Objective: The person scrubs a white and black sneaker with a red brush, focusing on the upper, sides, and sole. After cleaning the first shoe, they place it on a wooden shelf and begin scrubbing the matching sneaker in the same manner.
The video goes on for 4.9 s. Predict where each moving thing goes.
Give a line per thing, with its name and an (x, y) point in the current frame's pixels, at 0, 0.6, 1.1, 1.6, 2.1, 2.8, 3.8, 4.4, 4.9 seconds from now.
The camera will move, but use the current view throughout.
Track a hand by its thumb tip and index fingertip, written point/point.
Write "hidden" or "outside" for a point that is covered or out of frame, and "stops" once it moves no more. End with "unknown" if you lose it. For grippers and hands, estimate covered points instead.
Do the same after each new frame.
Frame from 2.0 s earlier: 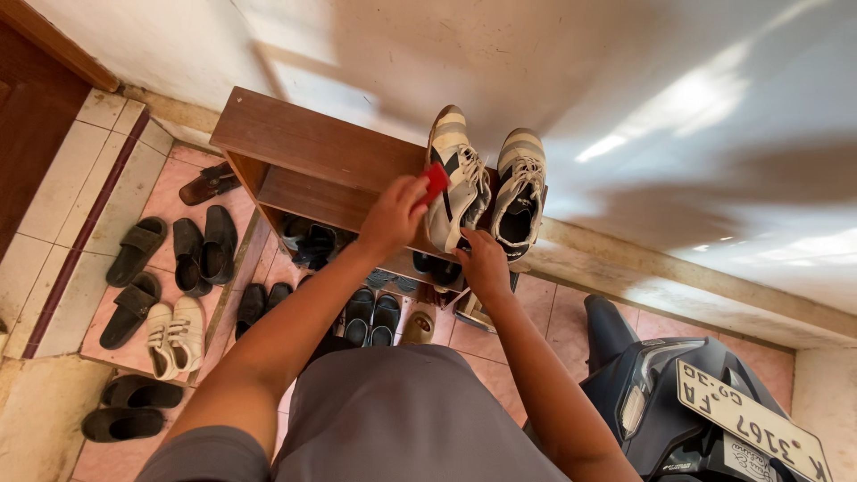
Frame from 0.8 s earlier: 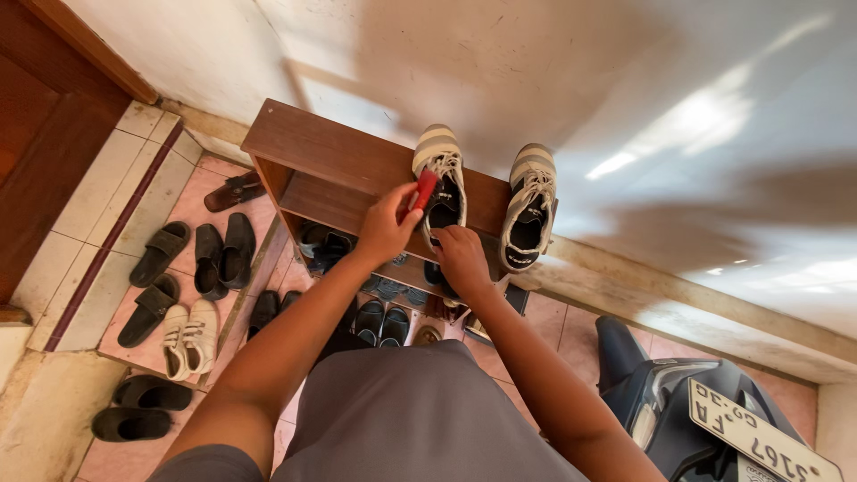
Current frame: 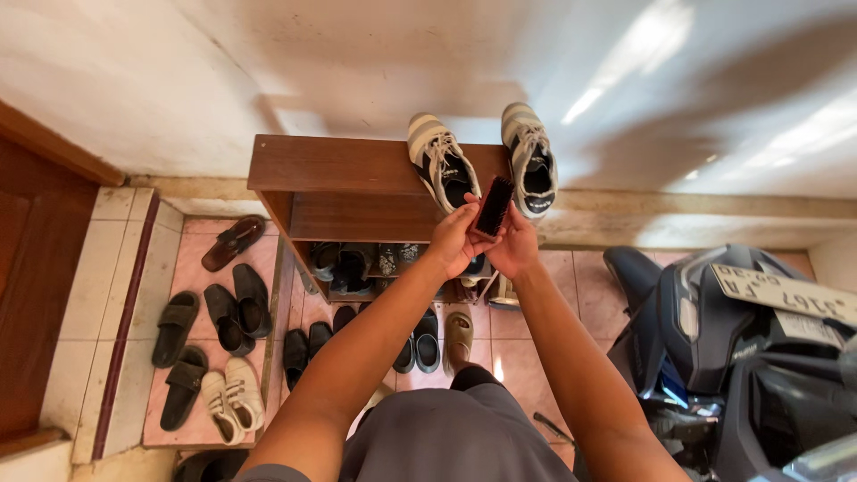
red shoe brush: (493, 208) (521, 215) (445, 200) (443, 173) (434, 164) (445, 157) (489, 124) (486, 117) (484, 104)
white and black sneaker: (443, 165) (436, 165) (446, 166) (430, 159) (427, 151) (429, 158) (452, 174) (450, 173) (439, 163)
left hand: (472, 207)/(486, 208) (468, 218)/(474, 190) (434, 232)/(428, 217) (411, 196)/(400, 186) (430, 206)/(411, 170) (432, 209)/(415, 171) (447, 228)/(449, 188) (443, 224)/(447, 185) (447, 220)/(426, 175)
right hand: (512, 200)/(486, 188) (522, 210)/(523, 195) (454, 217)/(442, 184) (448, 189)/(443, 154) (442, 180)/(435, 147) (453, 175)/(450, 141) (497, 139)/(496, 110) (492, 130)/(488, 105) (487, 123)/(485, 95)

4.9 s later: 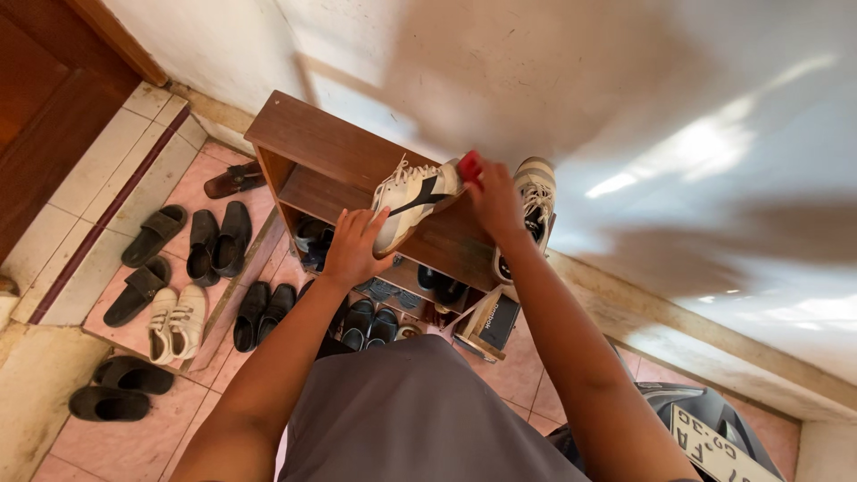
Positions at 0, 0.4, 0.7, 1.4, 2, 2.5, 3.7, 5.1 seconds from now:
red shoe brush: (470, 167) (465, 167) (455, 158) (455, 146) (452, 156) (441, 165) (430, 177) (438, 153)
left hand: (391, 256)/(386, 207) (399, 252)/(383, 201) (405, 252)/(387, 202) (405, 256)/(388, 206) (406, 254)/(389, 203) (415, 254)/(392, 199) (409, 256)/(379, 207) (408, 260)/(384, 210)
right hand: (465, 186)/(474, 160) (456, 187)/(466, 162) (450, 175)/(460, 151) (455, 163)/(463, 138) (449, 176)/(455, 152) (437, 178)/(446, 157) (429, 194)/(435, 167) (433, 163)/(442, 141)

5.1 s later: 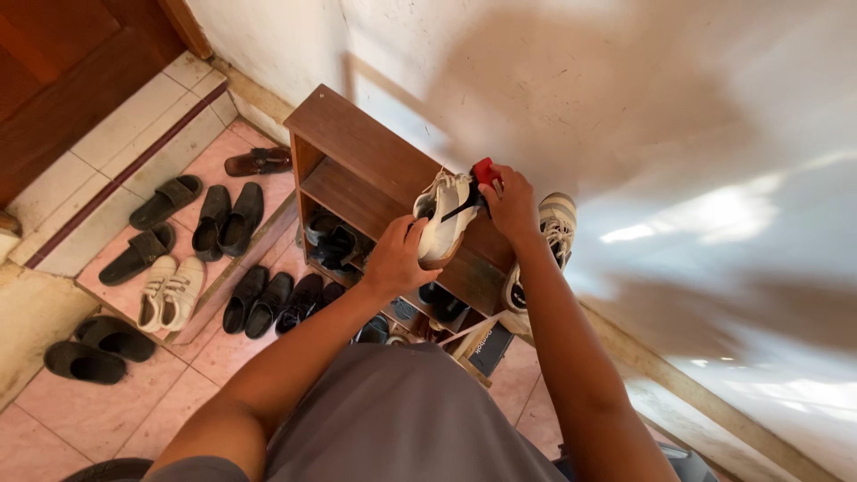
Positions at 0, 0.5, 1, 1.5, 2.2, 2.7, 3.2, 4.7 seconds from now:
red shoe brush: (485, 173) (502, 169) (457, 192) (503, 235) (487, 213) (487, 173) (434, 209) (460, 197)
right hand: (478, 182)/(490, 161) (496, 178)/(511, 162) (455, 208)/(464, 188) (500, 236)/(494, 184) (490, 225)/(489, 188) (484, 188)/(494, 163) (439, 222)/(438, 193) (463, 213)/(467, 187)

